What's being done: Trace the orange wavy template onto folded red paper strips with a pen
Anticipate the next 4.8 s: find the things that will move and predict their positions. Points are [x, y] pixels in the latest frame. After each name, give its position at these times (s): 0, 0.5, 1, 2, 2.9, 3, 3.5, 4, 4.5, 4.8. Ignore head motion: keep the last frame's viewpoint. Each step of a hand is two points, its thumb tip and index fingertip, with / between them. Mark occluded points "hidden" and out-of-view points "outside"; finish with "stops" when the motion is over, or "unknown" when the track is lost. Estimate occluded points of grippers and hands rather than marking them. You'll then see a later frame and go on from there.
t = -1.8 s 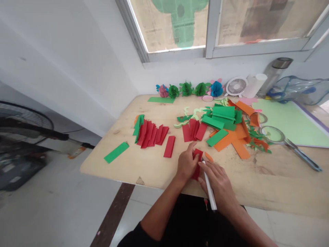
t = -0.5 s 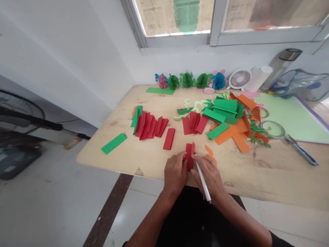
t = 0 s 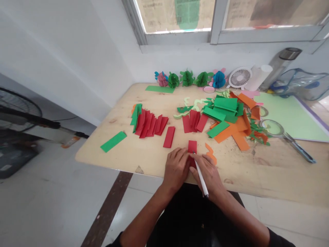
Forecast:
white pen: [201, 176] [224, 170] [217, 172] [211, 161] [204, 157] [208, 162] [203, 165] [201, 165] [200, 165] [201, 162]
folded red paper strip: [192, 153] [194, 156] [197, 156] [200, 152] stops
orange wavy paper template: [211, 152] [211, 152] [210, 153] [209, 150] [200, 146] [200, 149] [200, 149] [198, 148] [197, 148] [199, 146]
left hand: [188, 159]/[191, 156] [190, 163]/[193, 150] [194, 163]/[196, 150] [198, 158]/[199, 147] [197, 158]/[198, 147] [198, 158]/[197, 147] [196, 157]/[197, 147] [196, 157]/[197, 147] [196, 156]/[197, 146] [192, 146]/[195, 138]
right hand: [193, 167]/[189, 154] [215, 165]/[213, 156] [215, 164]/[207, 161] [210, 152]/[209, 148] [209, 153]/[206, 146] [211, 155]/[208, 148] [207, 160]/[205, 153] [205, 160]/[202, 153] [203, 160]/[200, 154] [205, 160]/[201, 152]

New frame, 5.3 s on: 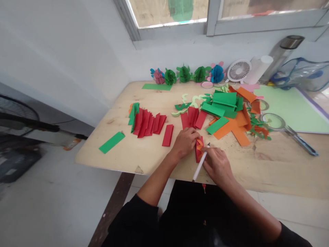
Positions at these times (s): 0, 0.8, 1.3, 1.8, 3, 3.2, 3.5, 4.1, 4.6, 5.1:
white pen: [200, 164] [211, 167] [212, 161] [212, 167] [220, 169] [217, 165] [220, 159] [204, 152] [204, 153] [208, 162]
folded red paper strip: [199, 150] [193, 149] [199, 151] stops
orange wavy paper template: [199, 145] [188, 144] [193, 147] [198, 153] [200, 153] [204, 154] [203, 154] [199, 149] stops
left hand: [195, 139]/[200, 140] [185, 154]/[185, 148] [193, 158]/[198, 154] [194, 152]/[196, 151] [199, 158]/[194, 164] [206, 159]/[201, 165] [193, 156]/[195, 154] [195, 158]/[198, 153] stops
right hand: [205, 158]/[201, 152] [208, 160]/[208, 153] [207, 156]/[209, 148] [210, 161]/[209, 153] [213, 158]/[214, 152] [208, 154]/[211, 150] [206, 149]/[209, 145] [201, 143]/[201, 142] [202, 145]/[202, 141] [208, 154]/[203, 149]

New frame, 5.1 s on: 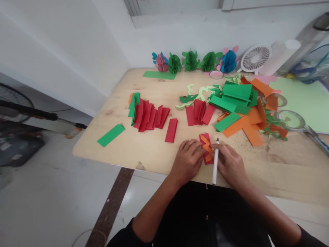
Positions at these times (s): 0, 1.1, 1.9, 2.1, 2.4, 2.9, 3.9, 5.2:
white pen: [216, 163] [212, 164] [208, 162] stops
right hand: [217, 154]/[211, 148] [215, 155]/[207, 150] [209, 155]/[203, 147] stops

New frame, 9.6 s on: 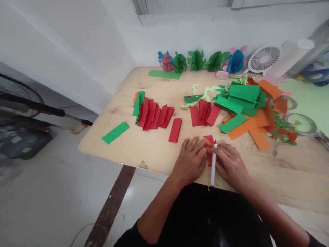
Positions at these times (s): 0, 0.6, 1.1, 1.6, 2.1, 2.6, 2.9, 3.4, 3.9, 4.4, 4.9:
white pen: [213, 164] [213, 164] [214, 164] [214, 164] [214, 164] [214, 164] [214, 164] [214, 164] [214, 163] [219, 163] [228, 138]
left hand: [204, 158]/[208, 152] [205, 158]/[207, 152] [204, 158]/[208, 152] [205, 159]/[207, 150] [206, 159]/[207, 152] [205, 159]/[207, 150] [205, 158]/[208, 148] [204, 156]/[208, 144] [208, 160]/[209, 148] stops
right hand: [214, 158]/[206, 148] [214, 158]/[206, 148] [214, 158]/[206, 148] [214, 158]/[207, 150] [214, 158]/[207, 149] [214, 158]/[207, 149] [214, 158]/[207, 149] [214, 157]/[207, 150] [213, 158]/[207, 149] [216, 156]/[209, 147] [212, 135]/[209, 136]

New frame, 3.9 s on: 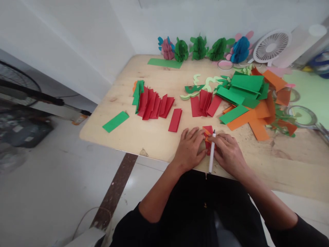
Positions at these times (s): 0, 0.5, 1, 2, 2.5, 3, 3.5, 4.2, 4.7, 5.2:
white pen: [212, 152] [217, 152] [227, 128] [223, 129] [227, 134] [233, 141] [235, 144] [234, 146] [236, 145] [237, 149]
right hand: [211, 147]/[205, 139] [215, 145]/[208, 137] [211, 125]/[208, 126] [208, 127]/[208, 128] [212, 131]/[211, 131] [216, 136]/[215, 136] [217, 139]/[217, 139] [217, 141]/[216, 141] [219, 141]/[218, 142] [220, 143]/[219, 143]

